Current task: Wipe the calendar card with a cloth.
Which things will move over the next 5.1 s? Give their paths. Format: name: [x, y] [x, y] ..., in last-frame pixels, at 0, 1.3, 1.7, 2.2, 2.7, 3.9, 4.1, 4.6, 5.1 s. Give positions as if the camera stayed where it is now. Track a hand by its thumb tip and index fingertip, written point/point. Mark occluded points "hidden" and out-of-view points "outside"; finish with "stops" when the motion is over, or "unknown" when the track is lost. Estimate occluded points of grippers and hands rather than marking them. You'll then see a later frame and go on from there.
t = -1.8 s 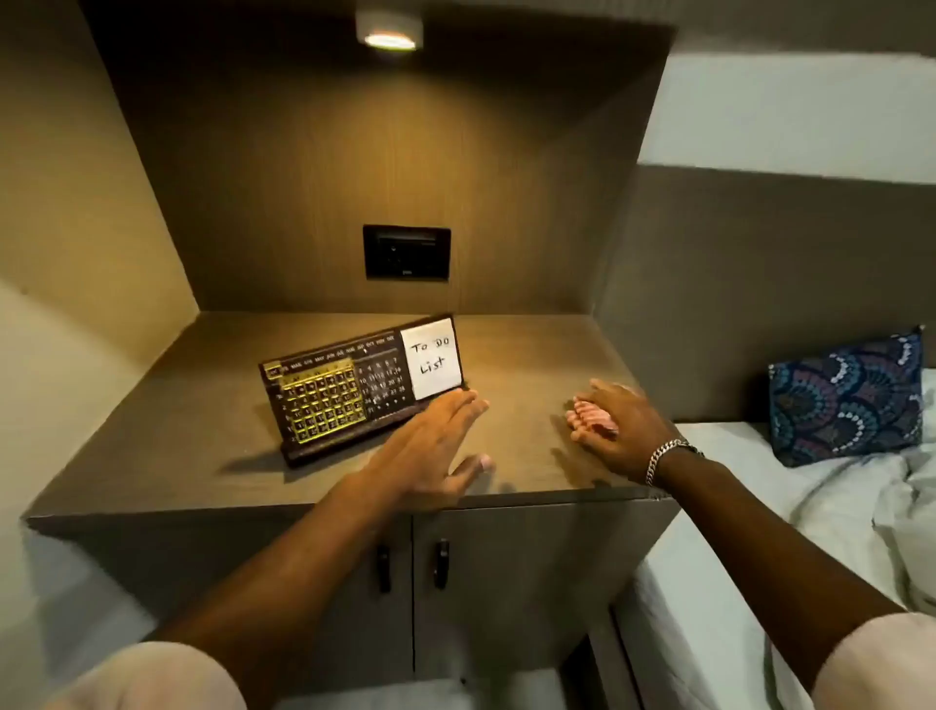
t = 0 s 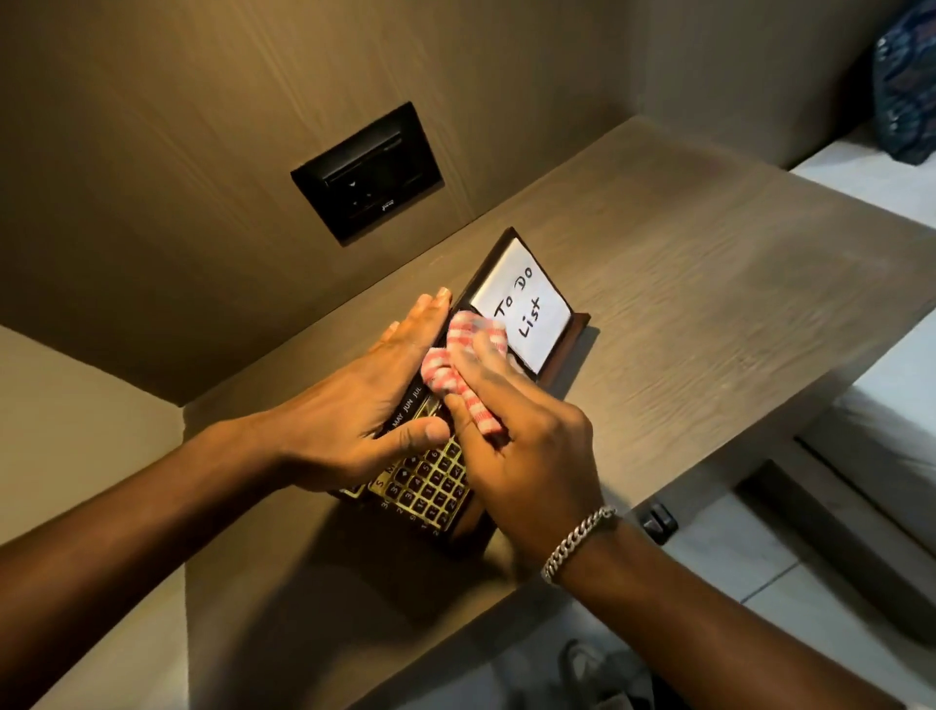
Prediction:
red and white checked cloth: [465, 366] [518, 437] [520, 460] hidden hidden hidden [565, 453] [549, 421] [530, 384]
brown desk calendar with to-do list card: [465, 395] [467, 405] [469, 408] [478, 398] [487, 401] [495, 406] [497, 409] [496, 406] [550, 502]
left hand: [451, 426]/[453, 291] [477, 411]/[464, 276] [483, 413]/[470, 274] [491, 410]/[479, 270] [498, 412]/[490, 270] [506, 413]/[501, 273] [502, 419]/[497, 277] [502, 416]/[501, 275] [529, 504]/[530, 383]
right hand: [455, 407]/[461, 347] [511, 446]/[514, 419] [505, 472]/[512, 440] [537, 443]/[529, 411] [559, 424]/[540, 389] [517, 482]/[511, 442] [556, 454]/[528, 415] [558, 456]/[540, 419] [561, 403]/[519, 340]

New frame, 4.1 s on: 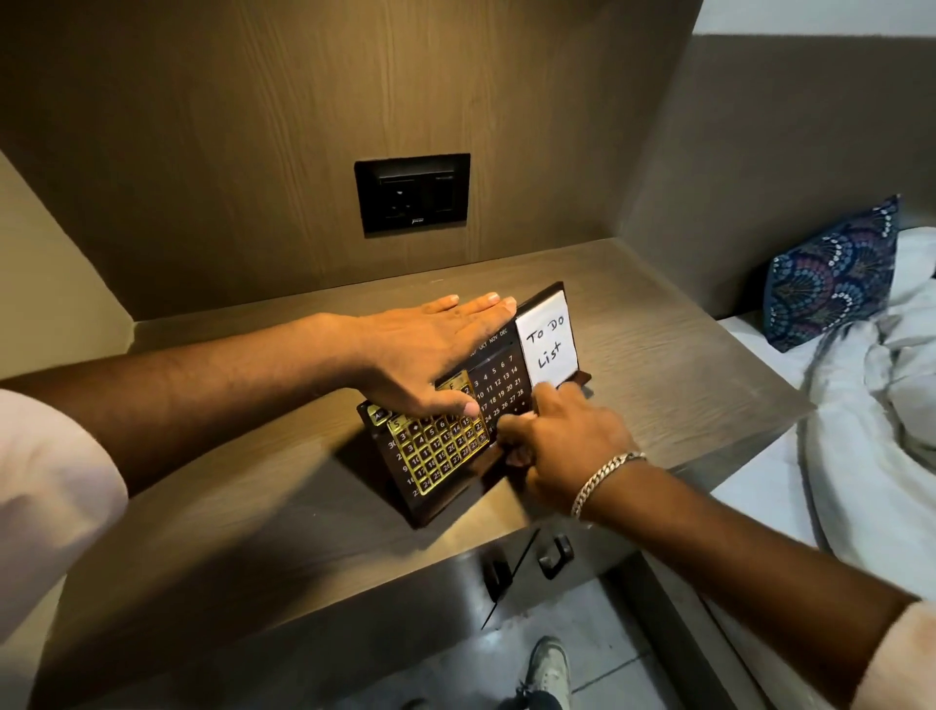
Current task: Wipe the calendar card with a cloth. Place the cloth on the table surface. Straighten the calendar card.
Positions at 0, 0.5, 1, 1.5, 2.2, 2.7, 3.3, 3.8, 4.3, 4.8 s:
red and white checked cloth: [518, 455] [514, 423] [511, 387] [529, 367] [538, 342] [499, 387] [499, 355] [525, 360] [674, 349] [715, 370]
brown desk calendar with to-do list card: [480, 400] [481, 397] [497, 489] [503, 463] [493, 401] [495, 371] [498, 375] [520, 374] [534, 372] [540, 374]
left hand: [486, 405]/[512, 300] [487, 404]/[517, 299] [485, 481]/[509, 390] [478, 472]/[455, 400] [475, 327]/[470, 357] [481, 310]/[483, 324] [499, 379]/[509, 285] [516, 407]/[532, 294] [532, 377]/[526, 287] [484, 430]/[388, 385]
right hand: [512, 452]/[495, 418] [513, 454]/[503, 424] [535, 406]/[523, 346] [539, 387]/[533, 338] [554, 369]/[556, 317] [513, 399]/[501, 358] [511, 378]/[501, 339] [544, 388]/[531, 348] [694, 362]/[682, 327] [677, 404]/[674, 336]

